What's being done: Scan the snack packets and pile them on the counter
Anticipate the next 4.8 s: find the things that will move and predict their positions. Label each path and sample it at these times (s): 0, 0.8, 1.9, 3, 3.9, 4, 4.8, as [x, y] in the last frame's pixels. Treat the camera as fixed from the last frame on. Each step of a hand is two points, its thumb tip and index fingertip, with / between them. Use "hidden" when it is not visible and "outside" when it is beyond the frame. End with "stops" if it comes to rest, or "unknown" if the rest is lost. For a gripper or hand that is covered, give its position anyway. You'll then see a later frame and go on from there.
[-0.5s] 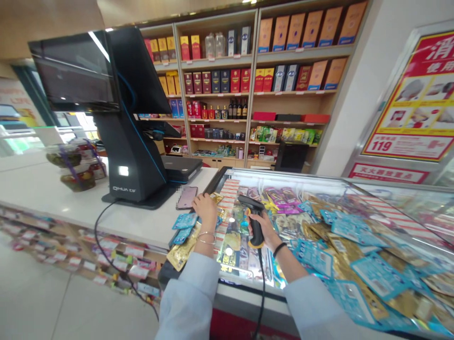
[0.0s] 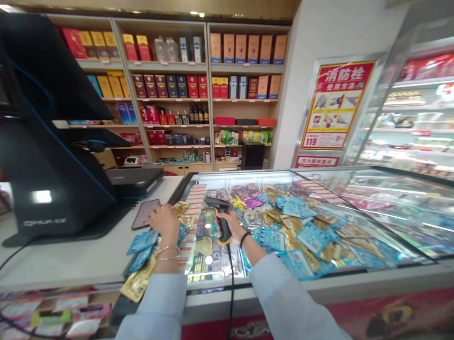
black and yellow barcode scanner: [221, 214] [312, 193] [316, 201] [313, 182] [293, 194] [293, 194] [287, 198]
gold snack packet: hidden hidden [275, 197] [252, 180] [244, 181] [244, 181] [238, 189]
left hand: [168, 208]/[168, 208] [261, 195]/[257, 188] [268, 196]/[271, 201] [244, 187]/[242, 189] [235, 188]/[234, 189] [234, 188]/[233, 189] [227, 197]/[230, 192]
right hand: [216, 215]/[217, 216] [309, 192]/[305, 192] [312, 198]/[309, 201] [305, 183]/[303, 186] [287, 195]/[288, 200] [286, 195]/[287, 201] [281, 198]/[281, 202]

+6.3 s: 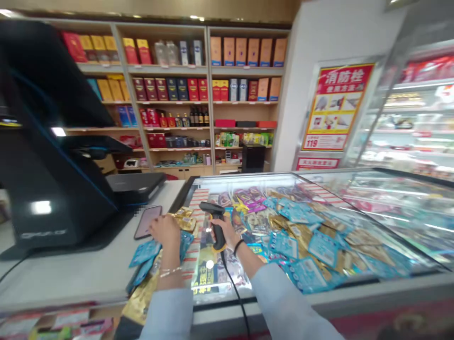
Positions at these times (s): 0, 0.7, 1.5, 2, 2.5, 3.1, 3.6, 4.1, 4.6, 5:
black and yellow barcode scanner: [216, 219] [233, 210] [325, 209] [324, 209] [326, 209] [325, 213] [321, 215] [322, 215] [326, 214] [329, 211]
gold snack packet: hidden hidden [282, 221] [279, 222] [267, 214] [258, 191] [263, 189] [264, 190] [265, 196] [252, 203]
left hand: [171, 219]/[171, 220] [191, 206]/[189, 205] [279, 216]/[274, 209] [283, 225]/[273, 220] [262, 214]/[259, 208] [248, 195]/[244, 189] [253, 195]/[247, 187] [253, 195]/[247, 187] [252, 198]/[249, 190] [246, 203]/[241, 194]
right hand: [211, 219]/[212, 225] [228, 207]/[226, 209] [321, 207]/[316, 206] [321, 207]/[317, 207] [323, 207]/[316, 206] [321, 212]/[315, 210] [317, 215]/[312, 214] [317, 215]/[313, 215] [321, 214]/[312, 210] [329, 209]/[320, 207]

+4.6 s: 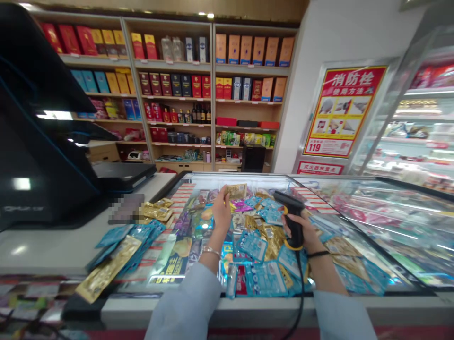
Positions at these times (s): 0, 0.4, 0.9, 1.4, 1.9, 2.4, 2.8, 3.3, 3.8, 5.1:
black and yellow barcode scanner: [293, 215] [298, 213] [296, 210] [205, 208] [188, 217] [191, 221] [194, 218] [196, 215] [276, 201] [336, 246]
gold snack packet: [236, 193] [224, 199] [215, 192] [136, 223] [145, 234] [148, 233] [145, 233] [150, 231] [138, 235] [138, 235]
left hand: [225, 195]/[224, 187] [220, 199]/[217, 190] [209, 197]/[214, 193] [137, 224]/[139, 220] [132, 235]/[134, 228] [140, 235]/[145, 230] [139, 234]/[143, 230] [144, 234]/[145, 231] [204, 194]/[207, 194] [245, 201]/[239, 204]
right hand: [287, 215]/[281, 211] [298, 211]/[291, 209] [294, 211]/[288, 208] [202, 209]/[200, 213] [186, 216]/[184, 216] [189, 218]/[186, 222] [193, 217]/[190, 217] [193, 214]/[191, 215] [272, 200]/[266, 196] [330, 243]/[323, 240]

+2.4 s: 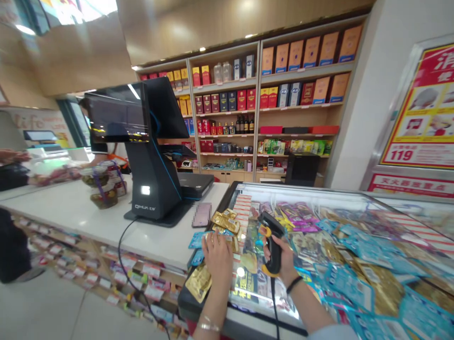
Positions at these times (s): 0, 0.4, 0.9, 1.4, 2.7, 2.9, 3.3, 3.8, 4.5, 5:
black and yellow barcode scanner: [273, 239] [277, 237] [278, 234] [415, 242] outside outside [437, 284] [424, 283] [402, 273] [270, 240]
gold snack packet: hidden hidden hidden hidden [341, 234] [332, 221] [319, 210] [316, 208] [277, 197] [214, 223]
left hand: [224, 242]/[225, 237] [225, 241]/[225, 237] [229, 243]/[226, 238] [293, 215]/[293, 214] [331, 225]/[320, 226] [321, 218]/[314, 219] [305, 212]/[302, 210] [304, 211]/[301, 208] [263, 205]/[260, 202] [201, 225]/[198, 225]
right hand: [271, 236]/[267, 239] [276, 235]/[271, 234] [275, 231]/[271, 232] [411, 240]/[390, 230] outside unknown

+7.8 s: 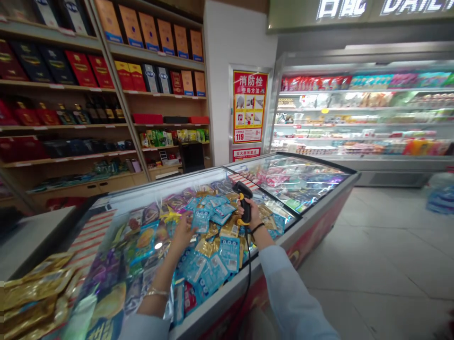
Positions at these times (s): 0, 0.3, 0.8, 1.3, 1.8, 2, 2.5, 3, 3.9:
black and yellow barcode scanner: [245, 200] [245, 200] [238, 189] [226, 206] [227, 207] [227, 205] [235, 198] [124, 231] [100, 259]
blue snack packet: [201, 221] [196, 222] [165, 205] [156, 201] [155, 202] [158, 201] [117, 211] outside outside
left hand: [197, 226]/[193, 213] [193, 223]/[190, 216] [161, 218]/[160, 210] [153, 216]/[154, 206] [153, 216]/[153, 207] [154, 217]/[155, 207] [114, 230]/[116, 216] outside outside
right hand: [244, 198]/[241, 198] [245, 197]/[241, 197] [236, 191]/[232, 189] [222, 211]/[222, 208] [222, 210]/[223, 210] [223, 208]/[223, 206] [228, 201]/[228, 199] [113, 235]/[119, 239] [91, 259]/[96, 262]

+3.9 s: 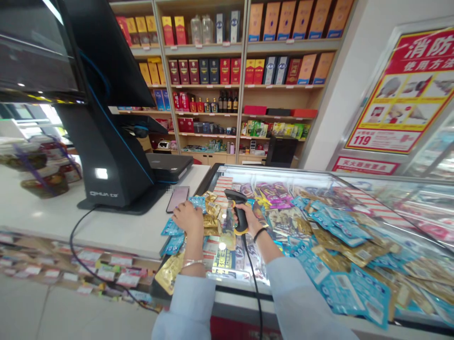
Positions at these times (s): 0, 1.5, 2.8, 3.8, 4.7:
black and yellow barcode scanner: [238, 208] [392, 220] [386, 231] [419, 223] [236, 205]
blue snack packet: hidden [313, 203] [314, 199] [294, 175] [196, 206]
left hand: [195, 207]/[190, 204] [310, 208]/[308, 200] [311, 203]/[308, 202] [289, 188]/[285, 191] [189, 204]/[187, 201]
right hand: [235, 205]/[235, 208] [390, 217]/[381, 215] [385, 227]/[373, 226] [412, 223]/[398, 218] [235, 202]/[233, 207]

